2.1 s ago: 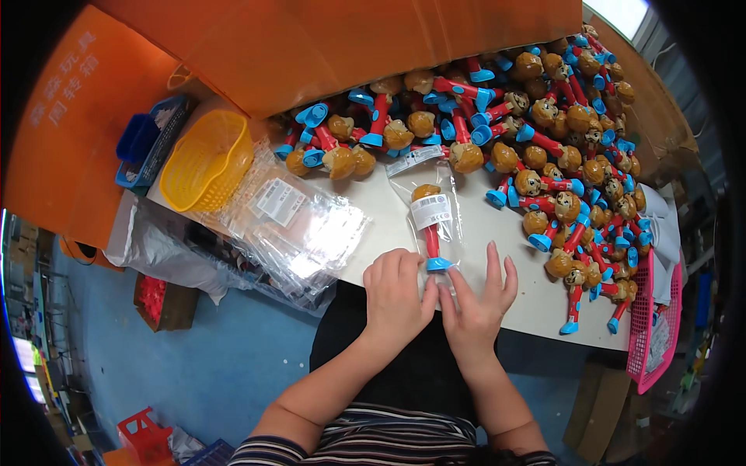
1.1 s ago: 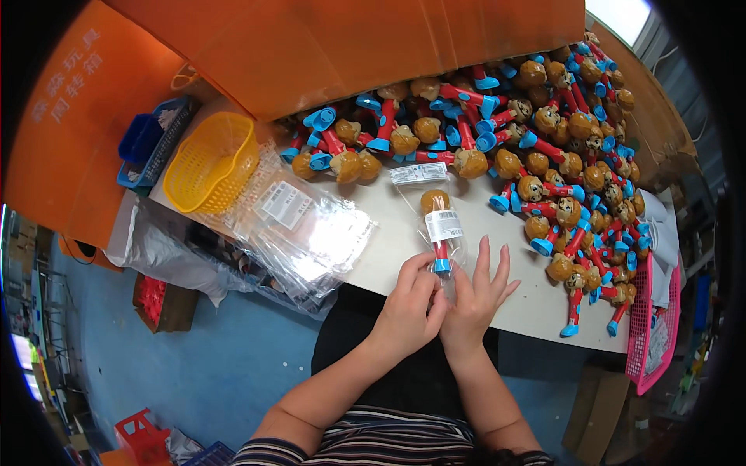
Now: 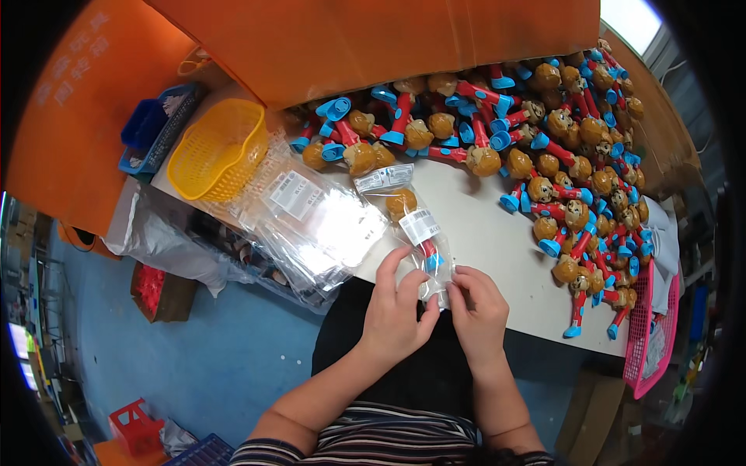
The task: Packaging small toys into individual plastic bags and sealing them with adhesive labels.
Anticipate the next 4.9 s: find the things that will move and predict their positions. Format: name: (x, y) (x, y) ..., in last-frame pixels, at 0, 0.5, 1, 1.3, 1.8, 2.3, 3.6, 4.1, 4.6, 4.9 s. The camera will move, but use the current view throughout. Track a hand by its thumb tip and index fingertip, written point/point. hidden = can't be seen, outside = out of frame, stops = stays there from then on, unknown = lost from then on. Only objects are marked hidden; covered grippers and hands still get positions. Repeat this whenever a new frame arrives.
monkey toy in clear plastic bag: (417, 230) (417, 236) (434, 232) (427, 230) stops
left hand: (433, 298)/(427, 275) (422, 284)/(427, 259) (431, 285)/(438, 270) (418, 283)/(425, 277) (433, 307)/(437, 302) (453, 307)/(454, 297) (201, 127)/(202, 133) (390, 271)/(397, 238) (415, 278)/(403, 265) (403, 304)/(415, 294)
right hand: (452, 284)/(457, 277) (468, 294)/(474, 284) (444, 298)/(454, 283) (453, 288)/(462, 278) (467, 285)/(464, 279) (465, 293)/(464, 284) (469, 287)/(479, 288) (479, 294)/(481, 284) (469, 297)/(467, 279) (479, 292)/(475, 278)

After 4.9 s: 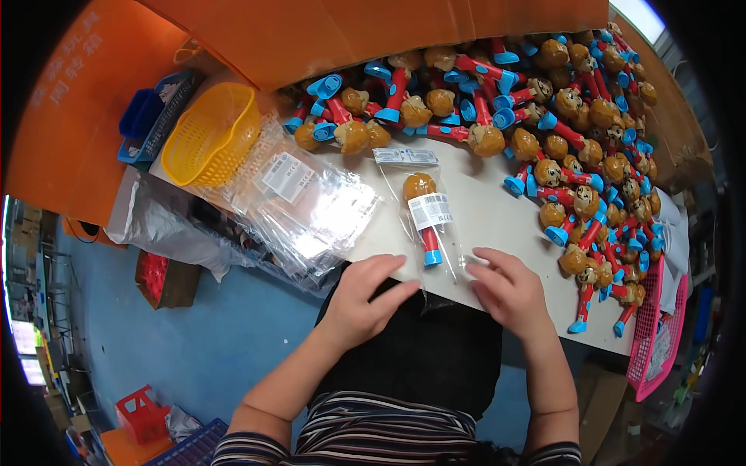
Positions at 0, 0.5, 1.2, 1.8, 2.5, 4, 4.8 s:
monkey toy in clear plastic bag: (427, 217) (429, 217) (429, 222) (425, 224) (433, 227) (172, 276) hidden
left hand: (399, 292)/(411, 282) (417, 300)/(425, 291) (407, 306)/(411, 291) (405, 297)/(409, 291) (410, 298)/(407, 290) (175, 285)/(163, 280) (337, 215)/(332, 205)
right hand: (480, 281)/(476, 265) (472, 288)/(473, 279) (465, 290)/(472, 281) (467, 286)/(470, 278) (469, 278)/(474, 274) (466, 290)/(460, 294) (467, 288)/(464, 290)

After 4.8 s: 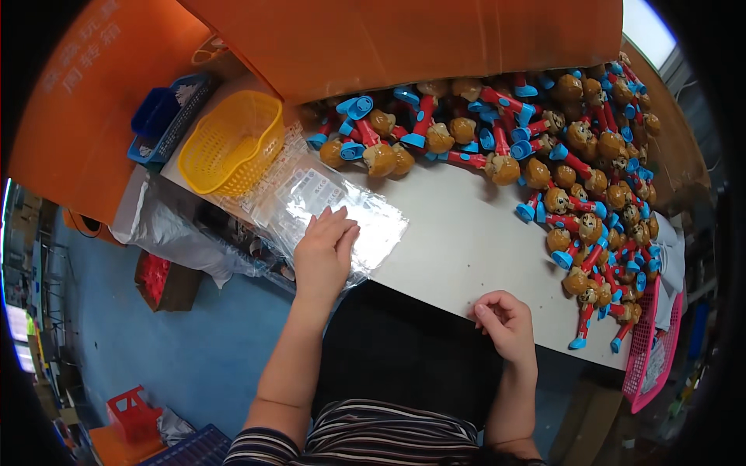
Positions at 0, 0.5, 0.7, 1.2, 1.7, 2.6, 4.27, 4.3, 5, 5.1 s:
red and blue monkey toy: (575, 246) (575, 246) (575, 246) (575, 246) (576, 249) (495, 282) (446, 284) (447, 284) (445, 288) (440, 299)
clear plastic bag with label: (332, 210) (346, 219) (346, 221) (360, 224) (373, 229) (370, 235) (392, 225) (392, 223) (392, 226) (389, 235)
left hand: (358, 232)/(353, 222) (384, 260)/(382, 245) (398, 265)/(389, 243) (397, 257)/(397, 248) (401, 267)/(397, 250) (410, 272)/(405, 268) (433, 272)/(437, 265) (433, 274)/(438, 267) (427, 276)/(431, 268) (434, 279)/(438, 271)
right hand: (479, 306)/(476, 308) (407, 242)/(400, 249) (405, 244)/(403, 254) (410, 252)/(411, 263) (574, 249)/(581, 264) (520, 312)/(532, 302) (463, 311)/(471, 302) (465, 309)/(473, 300) (463, 316)/(471, 317) (455, 323)/(461, 328)

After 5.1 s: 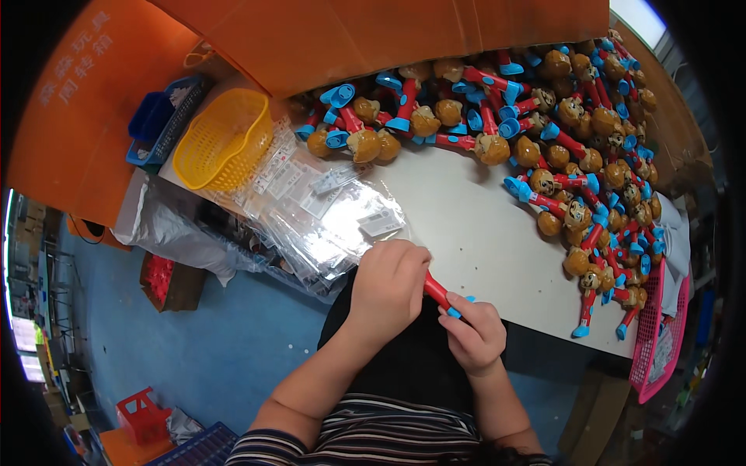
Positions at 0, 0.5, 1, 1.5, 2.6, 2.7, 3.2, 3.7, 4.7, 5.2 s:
red and blue monkey toy: (430, 284) (431, 272) (407, 261) (385, 253) (402, 252) (403, 250) (411, 253) (402, 241) (368, 229) (374, 220)
clear plastic bag with label: (373, 220) (375, 222) (364, 228) (353, 229) (375, 212) (378, 212) (382, 214) (388, 219) (359, 218) (371, 216)
left hand: (421, 264)/(424, 255) (430, 273)/(434, 264) (415, 278)/(416, 271) (405, 278)/(405, 271) (397, 281)/(384, 262) (397, 281)/(385, 262) (402, 283)/(396, 252) (408, 284)/(411, 274) (381, 280)/(377, 263) (394, 277)/(392, 270)
right hand: (447, 309)/(452, 314) (440, 303)/(452, 301) (444, 298)/(451, 281) (420, 299)/(435, 282) (422, 294)/(435, 284) (423, 293)/(436, 283) (435, 291)/(444, 283) (421, 288)/(433, 276) (398, 273)/(405, 245) (405, 261)/(411, 239)

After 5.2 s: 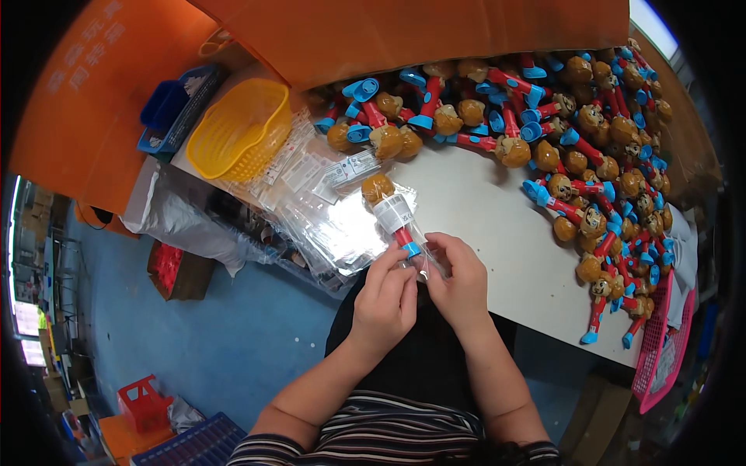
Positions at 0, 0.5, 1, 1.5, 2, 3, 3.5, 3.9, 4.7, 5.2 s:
red and blue monkey toy: (394, 218) (428, 228) (429, 233) (428, 229) (425, 228) (433, 223) (436, 220) (437, 219) (430, 223) (428, 221)
clear plastic bag with label: (390, 213) (426, 222) (426, 225) (425, 223) (422, 223) (431, 218) (432, 214) (434, 215) (428, 217) (425, 217)
left hand: (411, 276)/(410, 269) (426, 290)/(429, 280) (467, 306)/(469, 293) (460, 304)/(463, 294) (460, 297)/(461, 287) (455, 301)/(465, 288) (431, 309)/(429, 305) (215, 124)/(218, 121) (430, 322)/(443, 281) (339, 224)/(338, 222)
right hand: (422, 260)/(430, 238) (466, 275)/(472, 263) (475, 287)/(470, 274) (478, 279)/(472, 269) (473, 282)/(468, 273) (474, 278)/(471, 269) (481, 269)/(480, 263) (481, 270)/(482, 264) (488, 291)/(486, 271) (482, 291)/(478, 277)

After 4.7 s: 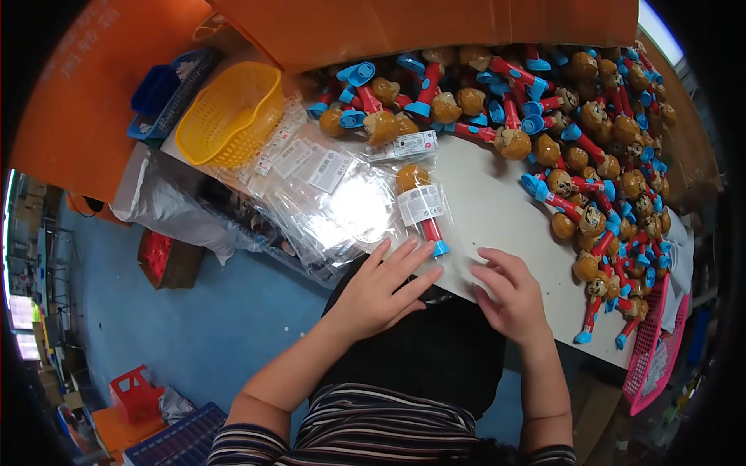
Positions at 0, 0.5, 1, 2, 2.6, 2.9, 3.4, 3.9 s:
red and blue monkey toy: (424, 213) (422, 212) (422, 212) (422, 212) (430, 215) (430, 216) (427, 221) (429, 228)
left hand: (422, 316)/(436, 275) (329, 212)/(327, 211) (219, 117)/(215, 114) (413, 300)/(427, 284) (417, 292)/(417, 283) (413, 292)/(422, 281) (404, 292)/(413, 282) (403, 292)/(409, 288)
right hand: (482, 286)/(481, 266) (476, 286)/(473, 272) (499, 272)/(500, 264) (473, 288)/(467, 281) (465, 287)/(472, 280) (469, 287)/(471, 281) (470, 286)/(465, 280) (471, 280)/(471, 283)

